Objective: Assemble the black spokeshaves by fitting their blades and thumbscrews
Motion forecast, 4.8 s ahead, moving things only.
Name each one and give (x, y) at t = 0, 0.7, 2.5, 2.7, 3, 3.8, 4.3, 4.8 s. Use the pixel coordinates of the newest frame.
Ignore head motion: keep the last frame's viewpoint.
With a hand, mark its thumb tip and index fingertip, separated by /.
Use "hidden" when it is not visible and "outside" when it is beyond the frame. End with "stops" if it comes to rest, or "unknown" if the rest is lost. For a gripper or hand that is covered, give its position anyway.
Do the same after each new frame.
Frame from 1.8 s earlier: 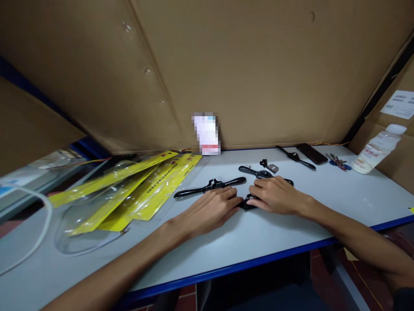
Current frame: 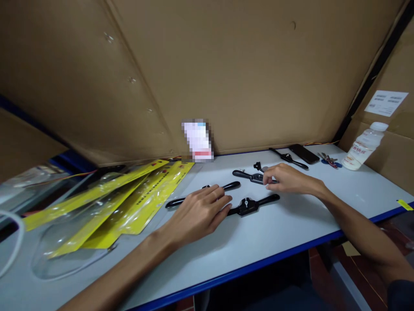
black spokeshave: (247, 206) (247, 206) (305, 179) (296, 171) (294, 170) (289, 166) stops
black spokeshave: (257, 178) (257, 177) (239, 176) (239, 176) (239, 176) (273, 189) (249, 211) (249, 212)
slotted steel blade: (266, 168) (266, 168) (266, 168) (266, 168) (266, 168) (266, 168) (266, 168) (252, 185)
left hand: (230, 204)/(231, 202) (231, 204)/(231, 206) (226, 201)/(228, 202) (227, 201)/(229, 203) (228, 201)/(229, 204) (228, 202)/(229, 205) (229, 204)/(230, 207) (237, 216)/(235, 214)
right hand: (271, 186)/(268, 189) (284, 183)/(283, 182) (316, 181)/(313, 180) (307, 177)/(306, 178) (271, 170)/(274, 172) (292, 191)/(290, 195) (262, 204)/(262, 207) (259, 187)/(254, 188)

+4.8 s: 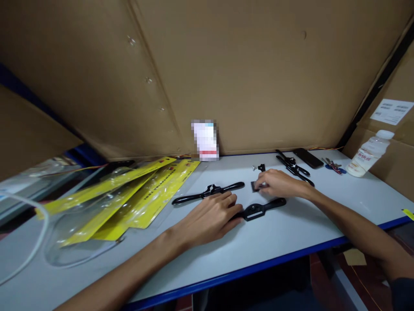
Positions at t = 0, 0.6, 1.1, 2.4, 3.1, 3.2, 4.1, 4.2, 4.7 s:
slotted steel blade: (256, 186) (257, 190) (254, 191) (254, 205) stops
small black blade cap: (261, 168) (261, 168) (261, 168) (261, 168) (261, 168) (261, 168) (265, 169) (267, 170) (266, 175)
left hand: (241, 216)/(239, 214) (239, 218)/(238, 217) (237, 214)/(237, 214) (236, 212)/(236, 214) (236, 212)/(239, 211) (236, 213)/(238, 212) (236, 206)/(239, 204) stops
right hand: (263, 189)/(257, 190) (259, 200)/(256, 187) (254, 193)/(258, 193) (255, 199)/(258, 201) (256, 203)/(259, 204) (256, 201)/(258, 203) (267, 173)/(260, 172) (269, 176)/(263, 173) (268, 175)/(265, 172)

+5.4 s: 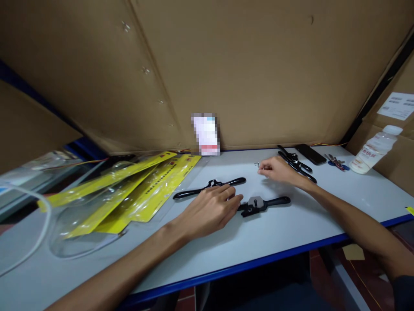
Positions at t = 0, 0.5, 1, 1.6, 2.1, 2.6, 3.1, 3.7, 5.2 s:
black spokeshave: (257, 206) (256, 206) (247, 207) (255, 207) stops
small black blade cap: (250, 211) (250, 231) (247, 232) (255, 201) stops
silver thumbscrew: (257, 164) (257, 164) (257, 164) (257, 164) (257, 164) (277, 170) (276, 174) (284, 179) (276, 180)
left hand: (238, 202)/(240, 201) (252, 239)/(249, 225) (235, 198)/(233, 202) (235, 198)/(232, 203) (235, 200)/(233, 204) (239, 214)/(250, 208) (241, 216)/(252, 207) stops
right hand: (258, 173)/(259, 175) (260, 166)/(259, 168) (250, 225)/(257, 220) (256, 197)/(258, 201) (278, 167)/(275, 165) (282, 171)/(278, 173) (278, 179)/(273, 176) (284, 187)/(286, 186) (281, 183)/(281, 182)

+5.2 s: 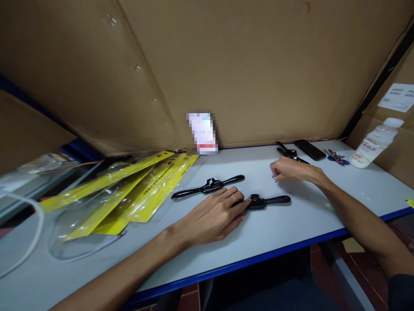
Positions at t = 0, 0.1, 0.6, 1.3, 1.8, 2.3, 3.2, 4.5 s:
silver thumbscrew: (275, 176) (271, 176) (269, 169) (271, 169) (270, 168) (270, 165) (253, 192) hidden
left hand: (242, 214)/(251, 204) (242, 214)/(251, 204) (242, 214)/(251, 204) (242, 214)/(251, 204) (242, 215)/(250, 204) (242, 215)/(250, 204) (242, 215)/(249, 205) (240, 206)/(238, 210)
right hand: (280, 179)/(280, 179) (277, 176)/(277, 177) (271, 169)/(272, 167) (274, 168)/(273, 170) (274, 169)/(271, 169) (273, 170)/(268, 169) (256, 192)/(259, 195) (258, 195)/(263, 202)

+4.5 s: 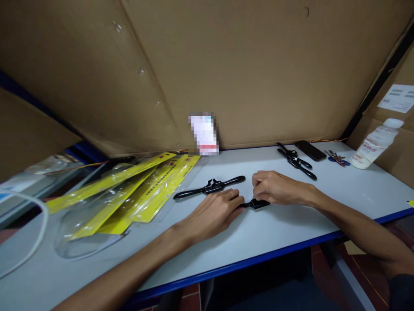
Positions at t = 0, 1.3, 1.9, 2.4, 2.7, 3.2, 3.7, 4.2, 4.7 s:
right hand: (258, 195)/(264, 203) (264, 191)/(255, 192) (253, 192)/(256, 198) (263, 196)/(256, 194) (263, 197)/(263, 200) (256, 190)/(258, 194) (260, 196)/(260, 197) (252, 199)/(269, 200) (257, 193)/(247, 188)

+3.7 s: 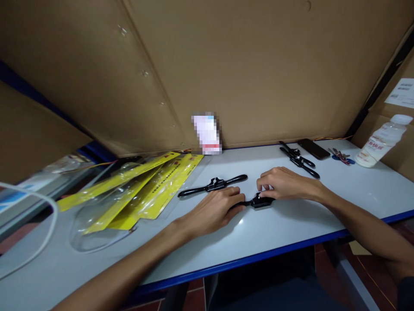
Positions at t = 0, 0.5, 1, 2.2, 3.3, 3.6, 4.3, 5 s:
left hand: (243, 205)/(242, 208) (243, 204)/(242, 208) (243, 204)/(242, 208) (243, 205)/(252, 200) (243, 204)/(252, 201) (243, 204)/(254, 199) stops
right hand: (262, 195)/(262, 195) (254, 197)/(271, 198) (259, 192)/(249, 186) (257, 185)/(258, 190) (254, 188)/(277, 196) (263, 194)/(267, 196) (272, 202)/(262, 197) (269, 198)/(259, 190)

